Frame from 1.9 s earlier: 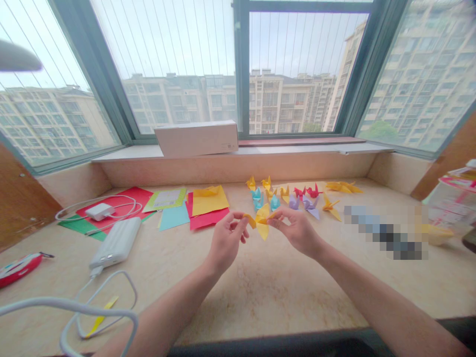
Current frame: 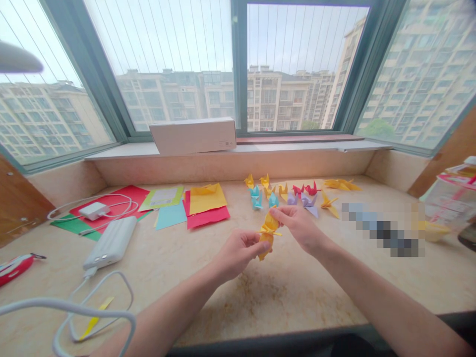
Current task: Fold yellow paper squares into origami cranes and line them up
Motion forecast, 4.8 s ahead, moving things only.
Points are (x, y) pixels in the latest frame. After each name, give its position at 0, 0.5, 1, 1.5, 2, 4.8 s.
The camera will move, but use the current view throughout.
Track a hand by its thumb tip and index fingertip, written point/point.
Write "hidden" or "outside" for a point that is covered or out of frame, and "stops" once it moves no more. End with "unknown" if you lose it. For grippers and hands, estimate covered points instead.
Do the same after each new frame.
yellow origami crane: (268, 232) (271, 233) (270, 232) (266, 230) (270, 232) (276, 181)
right hand: (269, 210)/(270, 223) (272, 211)/(274, 225) (272, 212)/(274, 222) (268, 211)/(267, 226) (271, 211)/(272, 222) (279, 178)/(278, 177)

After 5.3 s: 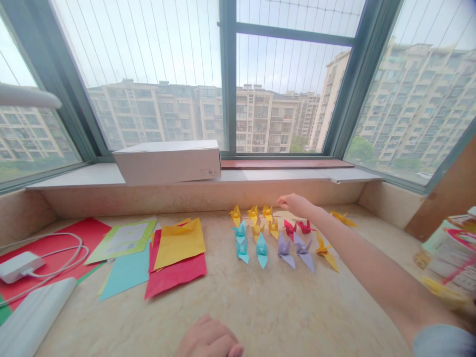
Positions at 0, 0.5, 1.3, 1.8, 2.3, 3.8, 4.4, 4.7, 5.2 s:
yellow paper square: (180, 244) (180, 244) (180, 244) (180, 244) (180, 244) (186, 248) (259, 331) (262, 317) (250, 283)
right hand: (283, 206)/(278, 205) (270, 301)/(260, 299) (277, 290)/(271, 286) (281, 291)/(273, 287) (284, 285)/(276, 280) (275, 299)/(268, 294) (269, 327)/(254, 310) (271, 313)/(261, 297) (253, 274)/(250, 263)

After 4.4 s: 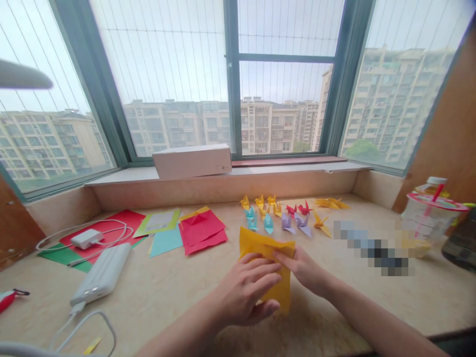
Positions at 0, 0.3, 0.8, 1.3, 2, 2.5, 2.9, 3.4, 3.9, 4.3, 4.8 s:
yellow paper square: (268, 265) (270, 263) (260, 243) (262, 249) (254, 238) (252, 240) (250, 227) (253, 256) (252, 251) (258, 255) (259, 258)
left hand: (281, 306)/(285, 285) (250, 251)/(247, 234) (244, 241)/(244, 242) (248, 244)/(243, 231) (243, 242)/(238, 227) (236, 243)/(240, 242) (237, 238)/(239, 234) (249, 250)/(248, 238) (251, 245)/(251, 245) (244, 238)/(248, 240) (254, 253)/(250, 247)
right hand: (274, 253)/(264, 250) (275, 248)/(268, 246) (262, 228)/(259, 225) (269, 233)/(270, 219) (264, 246)/(261, 224) (268, 240)/(264, 240) (270, 233)/(264, 233) (271, 244)/(263, 233) (258, 251)/(255, 232) (264, 246)/(261, 251) (259, 247)/(257, 245)

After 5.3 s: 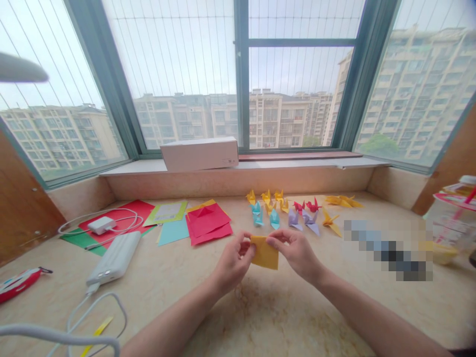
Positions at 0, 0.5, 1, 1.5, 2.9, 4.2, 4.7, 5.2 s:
yellow paper square: (265, 252) (266, 257) (264, 257) (262, 255) (268, 256) (265, 231) (255, 233) (260, 244)
left hand: (256, 245)/(255, 243) (257, 244)/(255, 262) (256, 245)/(250, 264) (264, 250)/(267, 258) (265, 248)/(266, 265) (254, 233)/(248, 226) (258, 241)/(251, 219) (263, 248)/(262, 230)
right hand: (266, 240)/(266, 242) (266, 242)/(267, 243) (271, 237)/(269, 245) (271, 239)/(270, 247) (272, 236)/(268, 243) (275, 238)/(270, 236) (265, 257)/(256, 252) (279, 242)/(271, 240)

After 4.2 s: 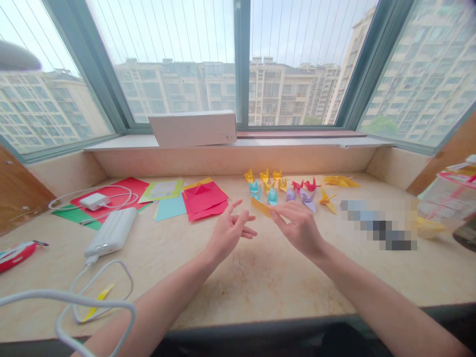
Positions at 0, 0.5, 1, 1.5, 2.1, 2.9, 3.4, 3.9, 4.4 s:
yellow paper square: (262, 207) (252, 209) (257, 220) (246, 215) (255, 226) (261, 237) (257, 237) (258, 231) (258, 237)
left hand: (251, 210)/(245, 203) (255, 216)/(248, 196) (259, 223)/(259, 207) (245, 217)/(249, 213) (256, 218)/(259, 216) (262, 226)/(264, 228) (256, 217)/(260, 226) (254, 216)/(256, 221) (260, 222)/(259, 226)
right hand: (272, 214)/(267, 212) (262, 231)/(253, 227) (276, 217)/(268, 216) (267, 230)/(259, 230) (261, 237)/(255, 235) (271, 217)/(263, 209) (273, 222)/(261, 223) (276, 208)/(268, 196) (265, 218)/(265, 210)

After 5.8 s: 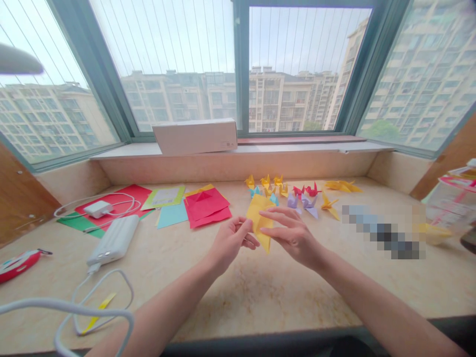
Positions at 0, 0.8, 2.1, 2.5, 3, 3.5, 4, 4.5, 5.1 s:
yellow paper square: (260, 220) (265, 233) (264, 237) (270, 243) (268, 239) (270, 240) (260, 223) (255, 218) (259, 222)
left hand: (256, 220)/(255, 227) (260, 230)/(258, 233) (256, 222)/(255, 228) (270, 238)/(268, 245) (266, 236)/(263, 243) (269, 237)/(266, 243) (259, 223)/(257, 229) (253, 219)/(251, 228) (260, 231)/(261, 238)
right hand: (270, 234)/(260, 233) (269, 222)/(269, 215) (269, 218)/(266, 210) (270, 219)/(268, 214) (276, 211)/(266, 215) (278, 209)/(268, 212) (266, 224)/(261, 228) (267, 228)/(256, 224) (264, 229)/(262, 238)

